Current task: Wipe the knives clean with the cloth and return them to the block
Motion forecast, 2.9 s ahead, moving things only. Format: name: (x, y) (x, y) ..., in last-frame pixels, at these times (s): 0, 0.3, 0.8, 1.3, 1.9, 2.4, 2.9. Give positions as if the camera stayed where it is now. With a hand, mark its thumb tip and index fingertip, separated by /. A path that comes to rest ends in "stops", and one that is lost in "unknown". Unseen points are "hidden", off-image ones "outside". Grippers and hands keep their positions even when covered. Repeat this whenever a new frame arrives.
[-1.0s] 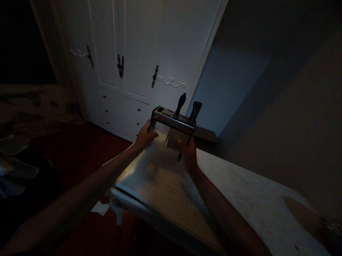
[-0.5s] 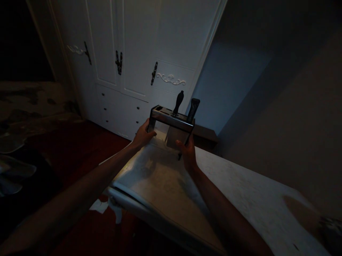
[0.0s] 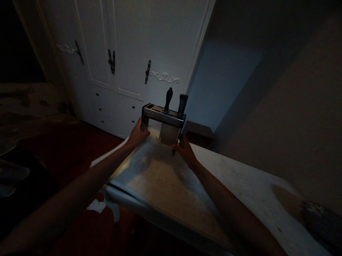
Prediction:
dark patterned cloth: (323, 222) (323, 222) (323, 222) (263, 193) (208, 167) (200, 169) (205, 173)
left hand: (149, 132)/(146, 117) (152, 135)/(146, 119) (206, 176)/(207, 176) (208, 179)/(205, 180) (196, 173)/(199, 172) (186, 165)/(189, 165) (186, 164)/(189, 164)

